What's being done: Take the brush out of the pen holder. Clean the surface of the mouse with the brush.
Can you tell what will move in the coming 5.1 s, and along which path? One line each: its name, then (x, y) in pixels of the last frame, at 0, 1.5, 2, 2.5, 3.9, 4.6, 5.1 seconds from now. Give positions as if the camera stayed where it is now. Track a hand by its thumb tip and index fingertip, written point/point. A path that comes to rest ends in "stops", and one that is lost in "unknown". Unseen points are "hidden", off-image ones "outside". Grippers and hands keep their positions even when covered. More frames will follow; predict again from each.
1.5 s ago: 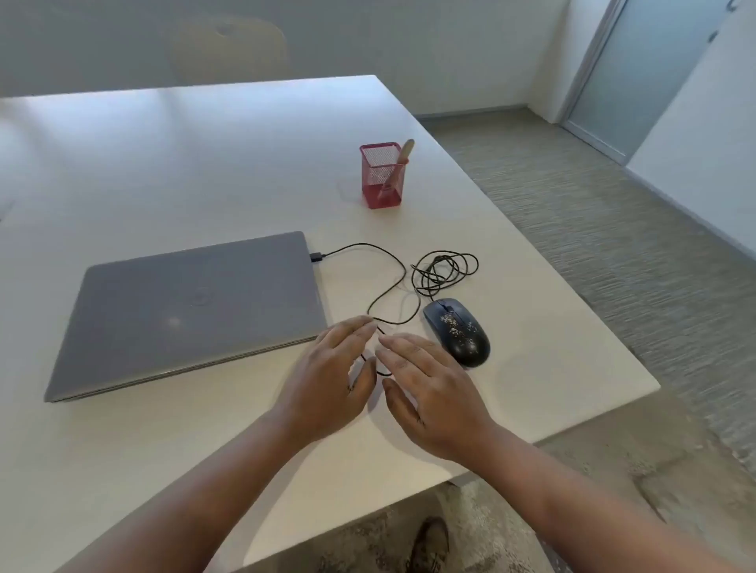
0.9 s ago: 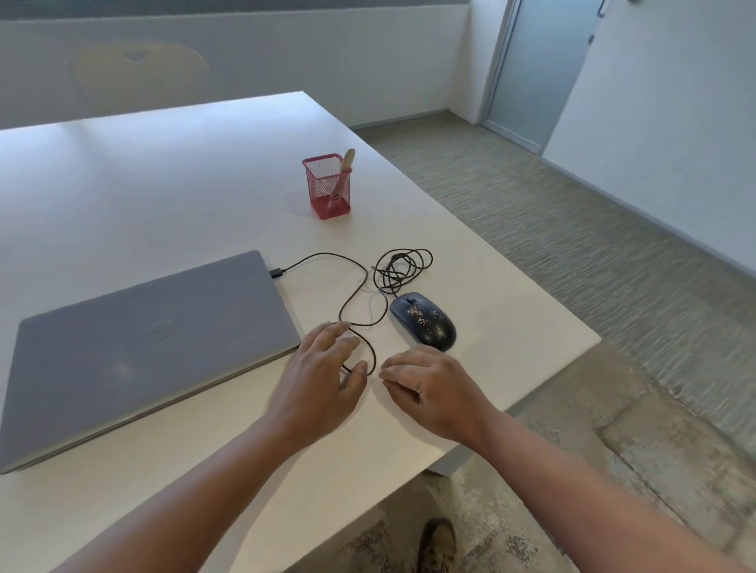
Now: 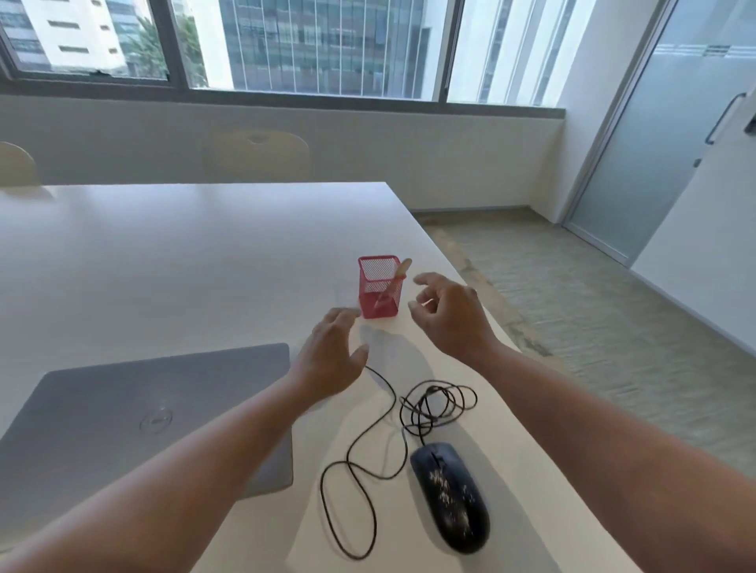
wooden brush with pink bristles: (395, 281) (424, 232) (458, 269) (532, 433) (579, 533) outside outside
black wired computer mouse: (450, 495) (450, 495) (450, 495) (450, 495) (453, 482) outside outside
left hand: (365, 344)/(356, 309) (377, 281)/(372, 281) (377, 328)/(374, 308) (433, 507)/(423, 451) (491, 566)/(425, 441) outside outside
right hand: (412, 300)/(414, 275) (443, 228)/(431, 228) (487, 264)/(484, 267) (556, 456)/(567, 458) (607, 568)/outside outside outside

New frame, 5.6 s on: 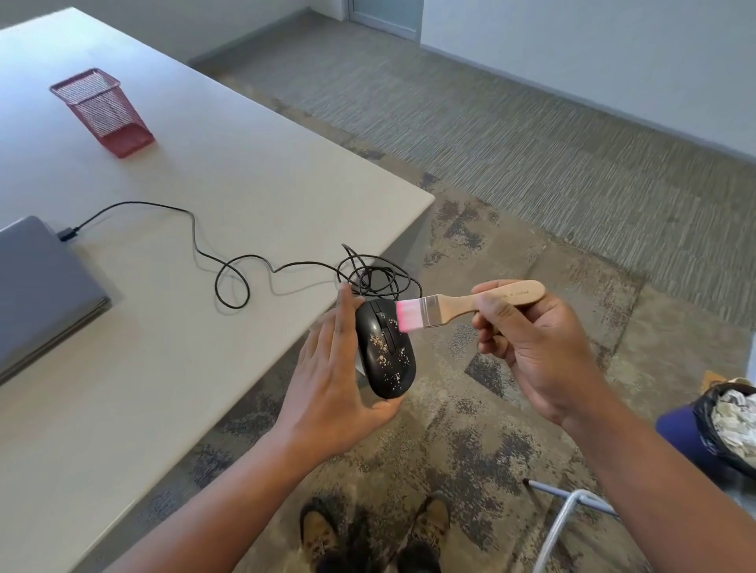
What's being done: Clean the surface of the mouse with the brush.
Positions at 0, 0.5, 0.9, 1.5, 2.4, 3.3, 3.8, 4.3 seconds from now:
wooden brush with pink bristles: (468, 304) (473, 302) (460, 304) (452, 298) (465, 293) (471, 314) (473, 331) (468, 346)
black wired computer mouse: (385, 347) (388, 358) (389, 364) (390, 366) (389, 364) (385, 355) stops
left hand: (410, 393)/(340, 279) (414, 405)/(336, 285) (414, 414)/(337, 290) (413, 418)/(337, 292) (412, 414)/(335, 288) (409, 405)/(333, 280) stops
right hand: (484, 300)/(471, 296) (486, 295)/(476, 297) (474, 298)/(464, 298) (471, 287)/(458, 289) (476, 285)/(463, 288) (483, 305)/(472, 307) (492, 320)/(480, 320) (491, 332)/(474, 332)

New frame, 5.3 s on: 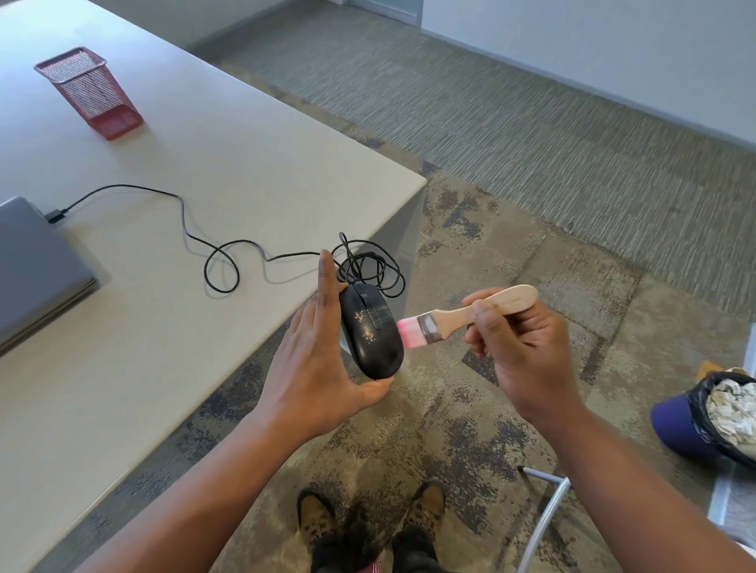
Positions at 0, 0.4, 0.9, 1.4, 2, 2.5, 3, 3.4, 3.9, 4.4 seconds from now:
wooden brush with pink bristles: (465, 315) (442, 315) (446, 306) (422, 312) (414, 326) (417, 319) (437, 301) (407, 306) (419, 301) (406, 301)
left hand: (396, 381)/(318, 252) (393, 384)/(318, 254) (392, 387)/(319, 258) (385, 391)/(317, 260) (390, 388)/(321, 262) (391, 388)/(322, 262) (394, 391)/(327, 263) (389, 391)/(327, 260) (387, 390)/(329, 259) (388, 388)/(334, 256)
right hand: (478, 308)/(463, 308) (460, 301)/(446, 304) (457, 291)/(446, 297) (434, 312)/(423, 302) (425, 333)/(410, 322) (436, 306)/(425, 307) (446, 289)/(432, 293) (417, 303)/(404, 303) (425, 291)/(412, 296) (414, 296)/(401, 299)

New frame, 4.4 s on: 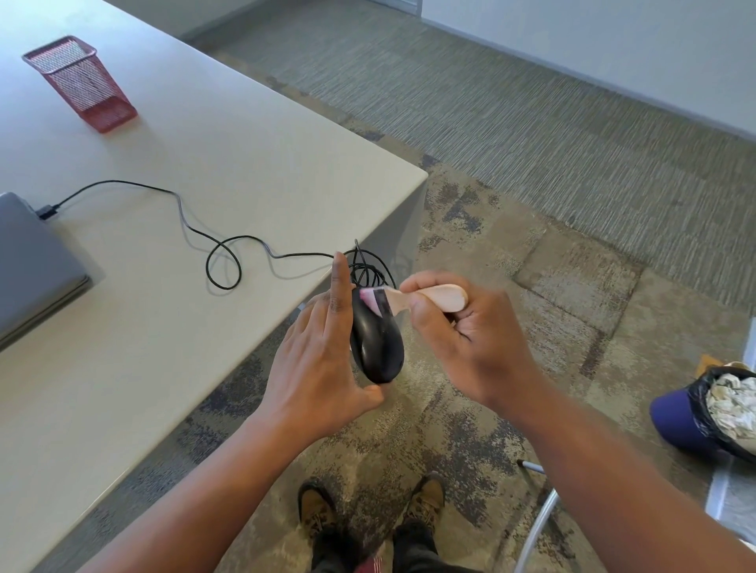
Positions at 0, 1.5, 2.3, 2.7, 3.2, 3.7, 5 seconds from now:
wooden brush with pink bristles: (409, 300) (436, 313) (425, 307) (427, 304) (412, 312) (426, 322) (427, 293)
left hand: (390, 388)/(334, 254) (395, 386)/(330, 253) (391, 385)/(320, 256) (392, 387)/(319, 257) (397, 383)/(323, 251) (404, 378)/(326, 249) (403, 388)/(338, 256)
right hand: (416, 295)/(403, 298) (440, 307)/(427, 311) (433, 301)/(419, 295) (433, 296)/(418, 295) (426, 308)/(411, 309) (437, 312)/(427, 315) (430, 288)/(420, 295)

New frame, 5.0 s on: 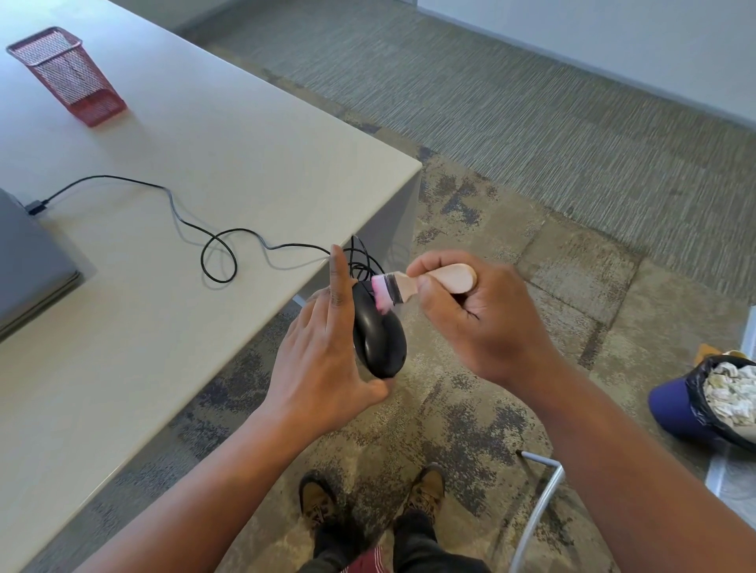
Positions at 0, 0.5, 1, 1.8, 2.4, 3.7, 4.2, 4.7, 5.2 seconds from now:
wooden brush with pink bristles: (419, 284) (405, 277) (427, 292) (456, 266) (453, 265) (447, 270) (432, 267) (440, 272) (454, 279)
black wired computer mouse: (378, 330) (378, 331) (376, 326) (367, 325) (361, 324) (362, 329) (364, 325) (365, 320) (357, 315)
left hand: (398, 380)/(329, 247) (396, 381)/(333, 245) (397, 376)/(326, 244) (395, 377)/(315, 249) (386, 378)/(315, 254) (387, 380)/(311, 257) (383, 378)/(335, 271) (378, 375)/(333, 270) (374, 372)/(329, 271)
right hand: (422, 278)/(412, 285) (411, 268)/(402, 268) (429, 279)/(418, 293) (470, 263)/(464, 259) (468, 256)/(457, 258) (462, 259)/(451, 262) (452, 259)/(440, 260) (459, 260)/(450, 261) (471, 268)/(462, 268)

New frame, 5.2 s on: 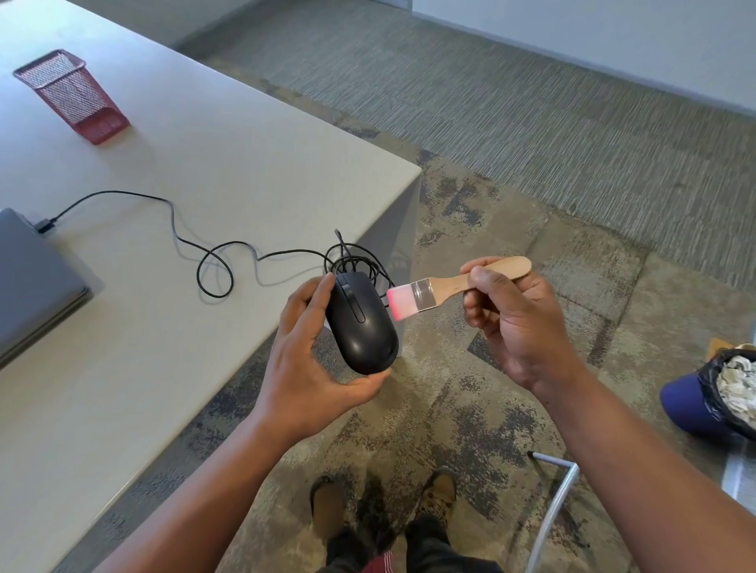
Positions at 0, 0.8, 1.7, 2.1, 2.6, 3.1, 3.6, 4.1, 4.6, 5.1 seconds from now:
wooden brush with pink bristles: (457, 284) (455, 289) (430, 326) (478, 298) (458, 272) (435, 266) (442, 258) (406, 275) (404, 282) (428, 316)
black wired computer mouse: (361, 323) (362, 322) (362, 316) (364, 322) (368, 338) (375, 342) (376, 341) (379, 345) (380, 349) (366, 328)
left hand: (380, 378)/(332, 279) (386, 374)/(335, 278) (387, 370)/(332, 274) (390, 376)/(334, 278) (394, 395)/(330, 284) (396, 397)/(332, 288) (399, 396)/(326, 282) (396, 397)/(300, 273) (398, 402)/(308, 274) (394, 382)/(297, 266)
right hand: (474, 272)/(465, 273) (474, 277)/(465, 278) (450, 319)/(434, 318) (492, 282)/(478, 283) (472, 260)/(462, 263) (452, 257)/(442, 257) (457, 251)/(447, 251) (417, 279)/(407, 270) (403, 285)/(400, 285) (440, 293)/(437, 299)

